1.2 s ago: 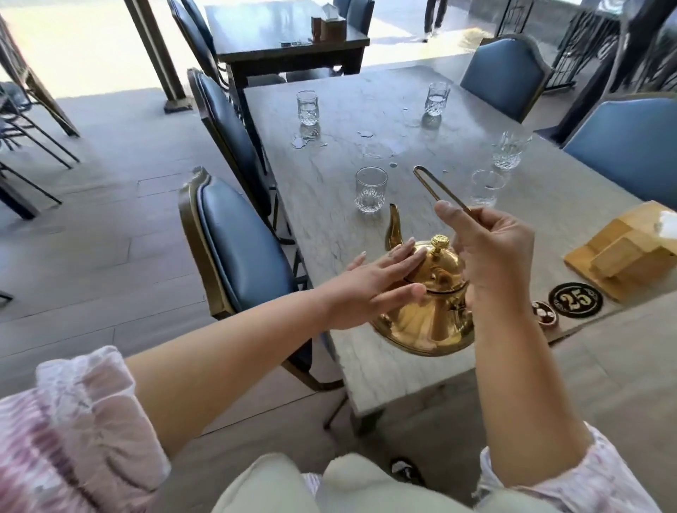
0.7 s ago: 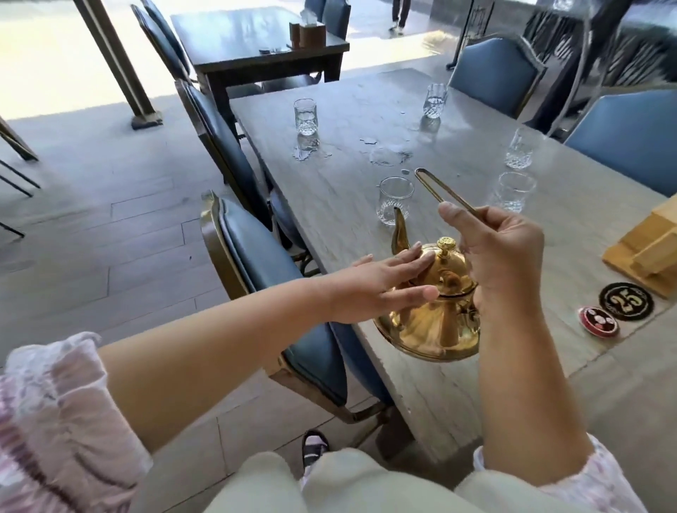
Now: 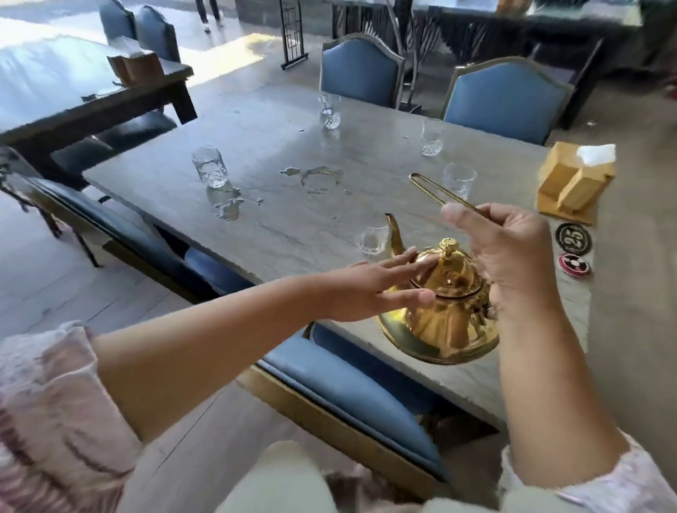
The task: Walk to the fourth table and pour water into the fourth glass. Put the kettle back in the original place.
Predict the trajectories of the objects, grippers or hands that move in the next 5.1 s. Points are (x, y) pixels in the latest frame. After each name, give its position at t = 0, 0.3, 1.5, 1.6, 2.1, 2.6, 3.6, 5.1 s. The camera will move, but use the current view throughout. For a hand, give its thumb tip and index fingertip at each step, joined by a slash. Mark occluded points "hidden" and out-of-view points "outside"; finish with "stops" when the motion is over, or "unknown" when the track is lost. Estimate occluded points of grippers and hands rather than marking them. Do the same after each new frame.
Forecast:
golden metal kettle: (442, 304) (408, 307) (395, 240) (395, 237) (398, 225) (406, 214) (390, 237) (375, 248)
left hand: (431, 297)/(441, 255) (398, 301)/(421, 262) (369, 231)/(398, 209) (369, 230)/(398, 207) (370, 213)/(402, 194) (375, 204)/(408, 184) (369, 223)/(399, 208) (358, 234)/(389, 211)
right hand: (446, 200)/(459, 219) (416, 201)/(434, 222) (366, 161)/(379, 154) (365, 160)/(377, 153) (365, 146)/(377, 138) (366, 132)/(377, 126) (366, 163)/(378, 155) (373, 165)/(385, 173)

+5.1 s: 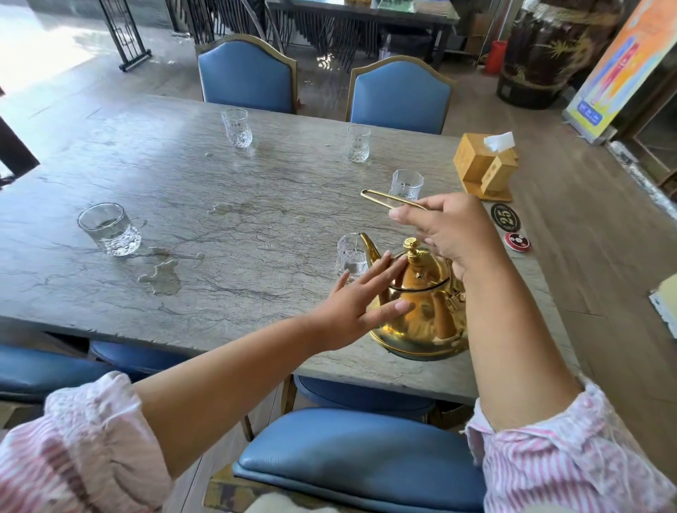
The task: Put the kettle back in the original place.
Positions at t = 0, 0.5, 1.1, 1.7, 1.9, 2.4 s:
golden metal kettle: (419, 304) (289, 293) (201, 226) (250, 184) (253, 184) (260, 177)
left hand: (411, 300)/(408, 254) (265, 259)/(294, 228) (203, 219)/(217, 189) (251, 177)/(260, 161) (251, 179)/(257, 158) (258, 171)/(260, 152)
right hand: (388, 212)/(398, 216) (270, 168)/(279, 177) (205, 151)/(205, 169) (248, 128)/(251, 143) (264, 126)/(249, 139) (271, 119)/(254, 137)

